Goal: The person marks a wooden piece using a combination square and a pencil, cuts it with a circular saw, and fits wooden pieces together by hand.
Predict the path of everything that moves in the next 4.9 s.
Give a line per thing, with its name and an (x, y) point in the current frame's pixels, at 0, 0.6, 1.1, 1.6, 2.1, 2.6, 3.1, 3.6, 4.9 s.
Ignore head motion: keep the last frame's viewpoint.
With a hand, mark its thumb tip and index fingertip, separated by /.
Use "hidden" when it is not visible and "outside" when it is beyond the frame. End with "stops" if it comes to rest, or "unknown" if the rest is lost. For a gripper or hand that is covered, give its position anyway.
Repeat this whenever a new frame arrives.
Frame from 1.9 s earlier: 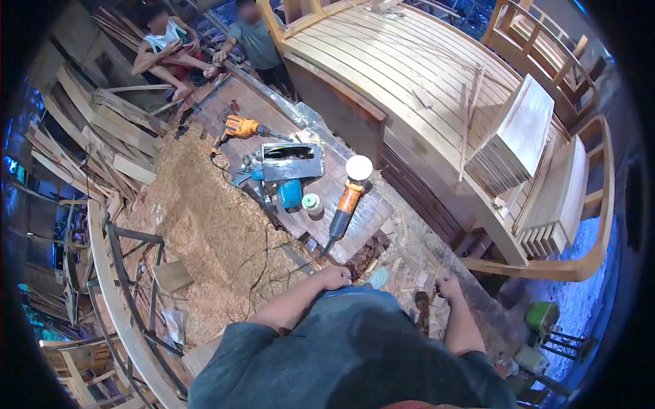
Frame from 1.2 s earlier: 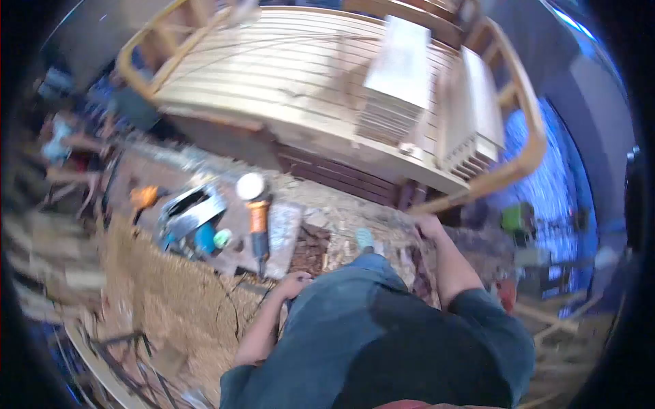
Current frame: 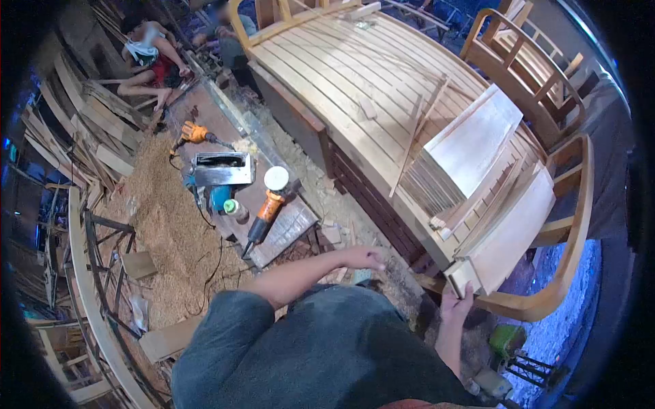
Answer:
pale wooden board with tenon ends: (509, 233) (498, 242) (452, 241) (384, 266) (293, 283) (165, 288) (120, 303) (108, 297) (148, 349)
small stack of pale tenoned boards: (497, 223) (489, 228) (437, 221) (364, 257) (227, 304) (132, 325) (109, 333) (89, 323) (115, 366)
left hand: (383, 270)/(379, 260) (468, 269)/(457, 249) (399, 261)/(407, 243) (303, 302)/(314, 259) (215, 328)/(204, 289) (182, 353)/(158, 326) (152, 343)/(136, 330) (135, 335)/(125, 330) (161, 384)/(165, 381)
right hand: (472, 282)/(465, 276) (438, 304)/(433, 304) (500, 247)/(487, 233) unknown

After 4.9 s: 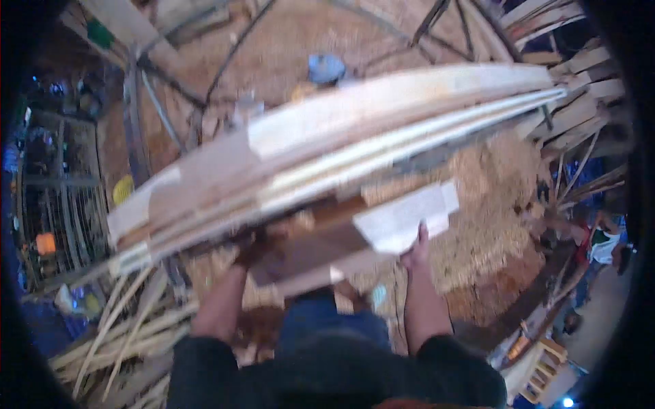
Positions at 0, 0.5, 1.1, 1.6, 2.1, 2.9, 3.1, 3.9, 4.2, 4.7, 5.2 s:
pale wooden board with tenon ends: (353, 237) (350, 223) (348, 222) (380, 223) (384, 231) (409, 297) (418, 321) (460, 355) (429, 337) (353, 271) (335, 217)
small stack of pale tenoned boards: (358, 263) hidden hidden (316, 241) stops
left hand: (277, 257)/(277, 246) (280, 247)/(272, 234) (283, 252)/(266, 239) (335, 268)/(338, 228) (357, 253)/(379, 212) (366, 323)/(399, 288) (380, 341)/(416, 312) (434, 390)/(470, 363) (381, 364)/(437, 336) (275, 281)/(353, 256) (304, 218)/(331, 159)
right hand: (425, 224)/(411, 217) (412, 208)/(400, 211) (386, 266)/(389, 263) (441, 334)/(441, 334) (388, 368)/(384, 371) (449, 349)/(441, 345) (484, 343)/(478, 338) (485, 353)/(479, 348) (472, 340)/(460, 338) (431, 311)/(420, 306) (440, 257)/(430, 255)

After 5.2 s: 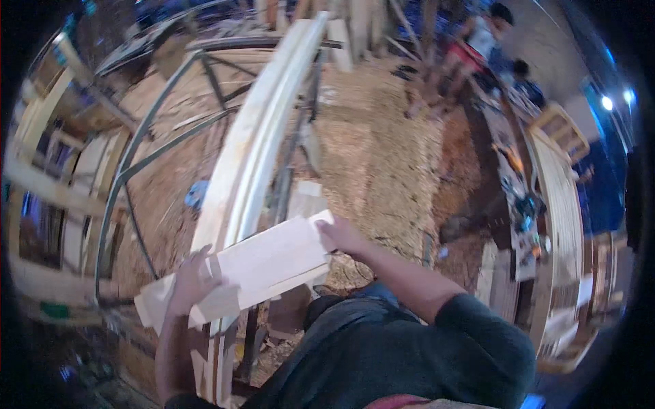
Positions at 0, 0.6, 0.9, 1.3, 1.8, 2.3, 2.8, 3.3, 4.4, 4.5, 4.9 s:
pale wooden board with tenon ends: (241, 271) (230, 274) (223, 278) (226, 280) (235, 273) (235, 275) (237, 275) stops
yellow and black tape measure: hidden hidden hidden hidden hidden hidden hidden (432, 385) (432, 385) (423, 382) (416, 362)
thin pencil: hidden hidden hidden hidden hidden (364, 256) (400, 227) hidden hidden hidden hidden
left hand: (227, 285)/(211, 252) (205, 263)/(198, 263) (203, 268)/(196, 268) (188, 302)/(171, 300) (187, 314)/(170, 319) (267, 297)/(258, 295) (311, 279)/(306, 276) (330, 279)/(329, 273) (415, 364)/(417, 366) (413, 374)/(415, 376) (398, 386)/(396, 388)
right hand: (317, 223)/(321, 226) (302, 203)/(307, 211) (304, 210)/(303, 214) (316, 228)/(313, 229) (320, 247)/(322, 250) (366, 263)/(358, 259) (400, 234)/(396, 234) (368, 251)/(359, 249) (356, 233)/(357, 233) (382, 229)/(381, 223) (405, 258)/(403, 247)

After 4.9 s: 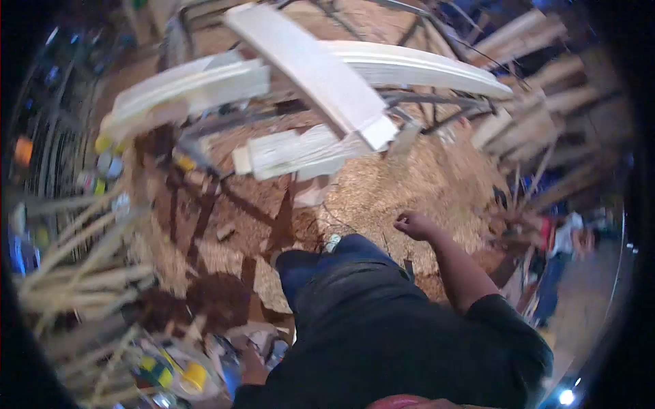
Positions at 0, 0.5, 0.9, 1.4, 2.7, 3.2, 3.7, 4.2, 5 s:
yellow and black tape measure: (275, 321) (334, 251) (474, 285) hidden outside outside outside outside outside
left hand: (227, 325)/(222, 326) (317, 254)/(312, 256) (432, 250)/(422, 255) (391, 241)/(385, 238) (429, 281)/(427, 273) (428, 321)/(429, 316) (421, 310)/(421, 302) (424, 318)/(424, 310) (425, 321)/(426, 312)
right hand: (395, 225)/(400, 221) (381, 266)/(384, 245) (444, 281)/(446, 277) (442, 307)/(442, 308) outside outside outside outside outside

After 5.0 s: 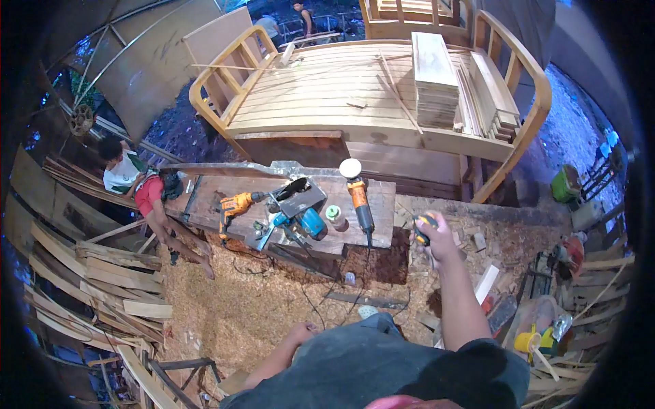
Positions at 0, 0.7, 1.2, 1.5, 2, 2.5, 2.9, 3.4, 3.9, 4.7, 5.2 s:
yellow and black tape measure: (425, 228) (422, 231) (423, 217) (428, 288) hidden hidden hidden hidden hidden hidden hidden
thin pencil: hidden hidden hidden (322, 331) (310, 328) (298, 325) (298, 324) (307, 392) outside hidden hidden
left hand: (320, 333)/(313, 328) (329, 333)/(323, 328) (327, 332)/(323, 329) (323, 325)/(318, 324) (323, 335)/(319, 338) (314, 336)/(313, 337) (314, 332)/(311, 335) (316, 368)/(314, 366) outside (401, 382)/(402, 375) (493, 383)/(503, 373)
right hand: (420, 222)/(424, 214) (418, 228)/(421, 218) (419, 216)/(422, 204) (422, 283)/(421, 280) (354, 117)/(349, 120) (300, 177)/(300, 161) (330, 216)/(331, 206) (294, 308)/(294, 300) outside outside outside

